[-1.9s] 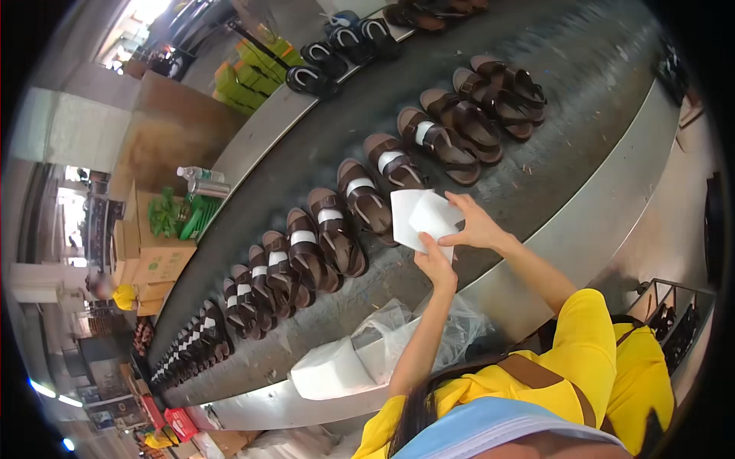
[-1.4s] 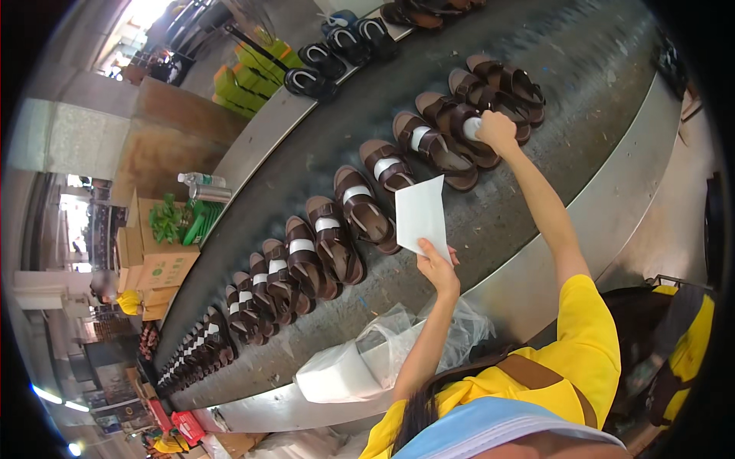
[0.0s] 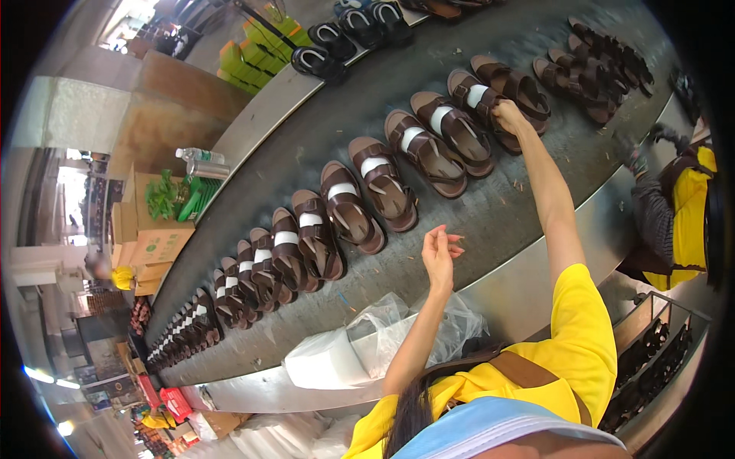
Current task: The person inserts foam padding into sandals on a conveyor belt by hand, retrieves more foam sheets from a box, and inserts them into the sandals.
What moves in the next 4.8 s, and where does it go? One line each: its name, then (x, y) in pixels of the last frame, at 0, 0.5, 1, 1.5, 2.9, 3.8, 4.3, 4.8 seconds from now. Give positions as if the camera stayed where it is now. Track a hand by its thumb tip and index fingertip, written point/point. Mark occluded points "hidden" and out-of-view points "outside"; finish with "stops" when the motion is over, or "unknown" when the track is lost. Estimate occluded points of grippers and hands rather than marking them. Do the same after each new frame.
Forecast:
clear plastic bag: (396, 339) (396, 339) (407, 335) (437, 325) (472, 278) (457, 296) stops
thick stack of white foam sheets: (342, 356) (342, 356) (387, 346) (411, 351) (445, 324) (507, 284) (464, 210) (469, 155)
small stack of white foam sheets: (310, 364) (310, 364) (353, 351) (376, 358) (404, 329) (390, 339) stops
white foam sheet: hidden hidden hidden hidden hidden hidden (526, 135) (491, 80)
left hand: (440, 232)/(445, 229) (338, 338)/(294, 342) (357, 348)/(325, 345) (401, 342)/(381, 333) (431, 345)/(405, 323) (505, 313)/(483, 280) (481, 226)/(448, 228) (489, 175)/(453, 180)
right hand: (490, 108)/(485, 105) (370, 353)/(358, 326) (393, 332)/(398, 317) (396, 346)/(423, 305) (442, 331)/(448, 283) (536, 287)/(561, 246) (523, 141)/(522, 137) (499, 98)/(498, 97)

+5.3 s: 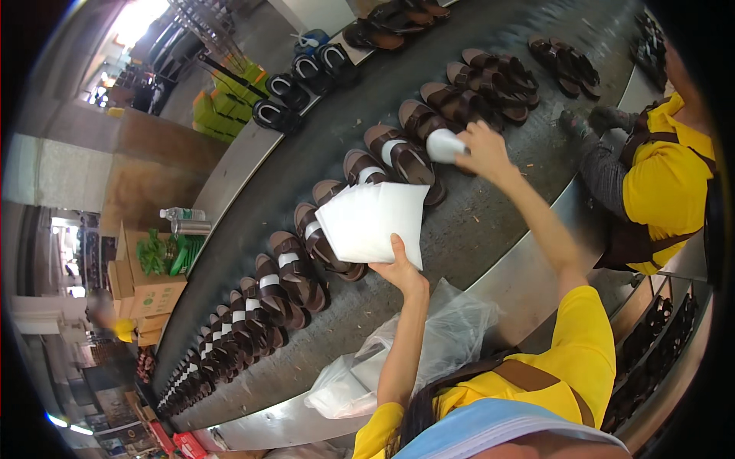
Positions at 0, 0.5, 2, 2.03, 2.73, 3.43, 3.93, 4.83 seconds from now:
thick stack of white foam sheets: (373, 224) (371, 224) (406, 173) (402, 174) (426, 158) (434, 142) (455, 121) (452, 122)
white foam sheet: (444, 146) (415, 133) (419, 125) (419, 125) hidden hidden hidden hidden
white foam sheet: hidden hidden (492, 96) (486, 96) (462, 80) stops
white foam sheet: hidden hidden hidden hidden (494, 93) (477, 67) stops
white foam sheet: hidden hidden hidden hidden hidden hidden (486, 128) (484, 62)
left hand: (396, 237)/(373, 241) (390, 238)/(368, 242) (427, 190)/(402, 195) (427, 189)/(402, 194) (445, 175)/(430, 176) (449, 160)/(439, 162) (469, 139)/(469, 140) (475, 135)/(478, 142)
right hand: (459, 160)/(463, 141) (435, 150)/(430, 137) (497, 97)/(500, 90) (492, 98)/(495, 91) (499, 113)/(507, 101) (478, 119)/(473, 95) (499, 138)/(496, 100) (515, 79)/(511, 71)

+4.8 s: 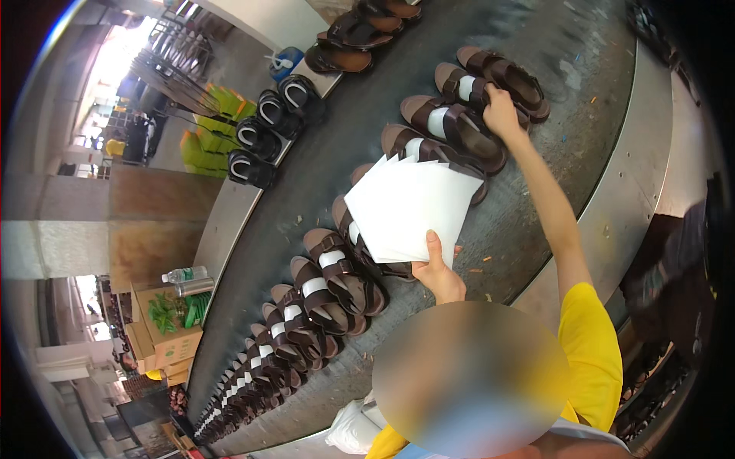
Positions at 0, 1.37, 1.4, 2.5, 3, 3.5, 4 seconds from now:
thick stack of white foam sheets: (411, 210) (421, 209) (421, 212) outside outside outside (491, 446)
left hand: (440, 230)/(449, 230) (447, 233)/(456, 236) (448, 238)/(456, 241) outside outside unknown
right hand: (511, 104)/(505, 92) (514, 84)/(509, 79) (512, 85)/(507, 78) outside outside outside (487, 451)/(499, 423)

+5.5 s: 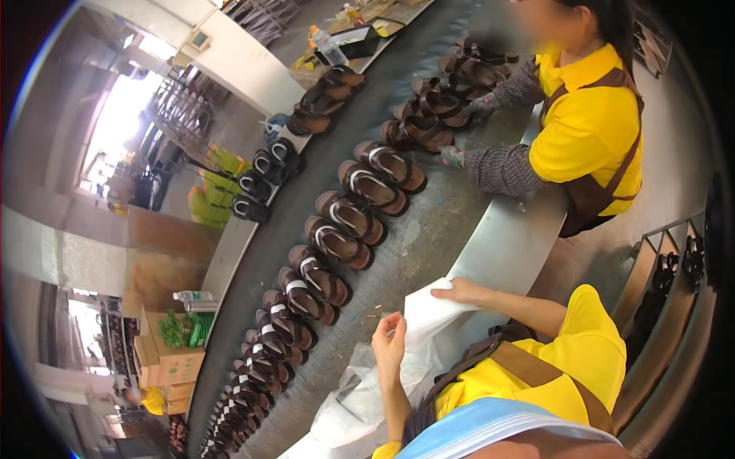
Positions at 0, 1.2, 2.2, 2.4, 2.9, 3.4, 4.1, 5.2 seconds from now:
thick stack of white foam sheets: (432, 310) (437, 305) (450, 299) (450, 298) (450, 245) (385, 206) (381, 190) (381, 164)
white foam sheet: hidden hidden hidden hidden hidden (402, 179) (382, 126) (382, 126)
white foam sheet: hidden hidden hidden hidden hidden hidden (393, 167) (396, 96)
left hand: (402, 319)/(399, 315) (429, 310)/(402, 305) (445, 301)/(432, 300) (446, 301)/(428, 298) (447, 257)/(461, 247) (399, 211)/(399, 213) (392, 191)/(394, 195) (397, 168)/(392, 171)
right hand: (434, 294)/(450, 289) (434, 297)/(437, 287) (450, 289)/(455, 276) (452, 286)/(454, 274) (453, 229)/(447, 208) (415, 177)/(413, 161) (406, 168)/(397, 154) (414, 161)/(402, 136)

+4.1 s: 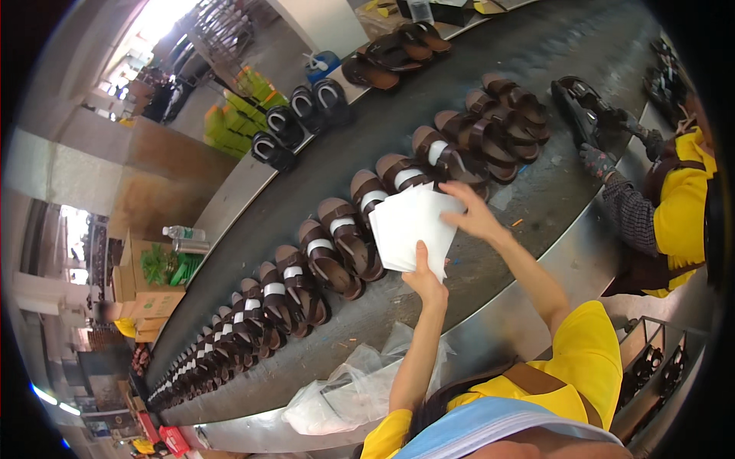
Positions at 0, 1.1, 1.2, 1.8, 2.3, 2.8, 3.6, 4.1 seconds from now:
thick stack of white foam sheets: (408, 232) (421, 202) (433, 203) (449, 192) (440, 197) (458, 202) hidden hidden
white foam sheet: (434, 218) (477, 120) stops
white foam sheet: hidden (461, 188) (476, 196) (492, 182) (493, 126) (486, 111) stops
white foam sheet: hidden hidden hidden hidden hidden (468, 199) (497, 105) (502, 96)
white foam sheet: hidden hidden hidden hidden hidden (459, 188) (487, 167) (517, 130)
left hand: (421, 243)/(422, 242) (439, 219)/(431, 215) (456, 215)/(445, 209) (459, 206)/(460, 206) (436, 220)/(451, 206) (456, 214)/(456, 214) (463, 202)/(474, 202) (507, 206)/(506, 205)
right hand: (449, 211)/(446, 186) (463, 218)/(462, 174) (470, 230)/(472, 183) (487, 207)/(485, 173) (491, 130)/(494, 130) (484, 160)/(480, 144) (513, 116)/(514, 111) (523, 152)/(524, 136)

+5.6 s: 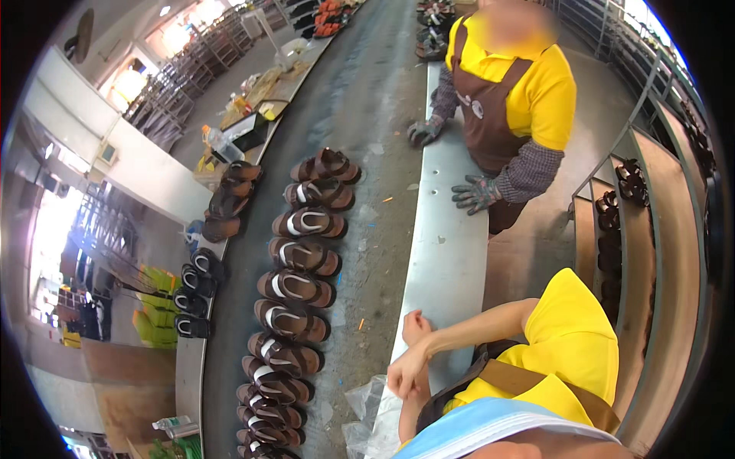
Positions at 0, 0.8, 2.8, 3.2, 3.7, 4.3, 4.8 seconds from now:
clear plastic bag: (367, 413) (367, 413) (394, 332) (400, 335) (408, 334) (407, 351) (404, 393)
small stack of white foam sheets: outside outside (395, 417) (410, 423) (428, 397) (423, 360) (416, 429)
left hand: (424, 317)/(420, 311) (406, 420)/(399, 415) (407, 417)/(400, 417) (402, 423)/(392, 419) (403, 421)/(400, 420) (398, 419)/(391, 420) (402, 444)/(395, 435)
right hand: (407, 395)/(406, 398) (390, 397)/(395, 398) (406, 426)/(399, 388) (424, 404)/(407, 379) (433, 382)/(425, 356) (429, 351)/(428, 330) (421, 419)/(392, 409)

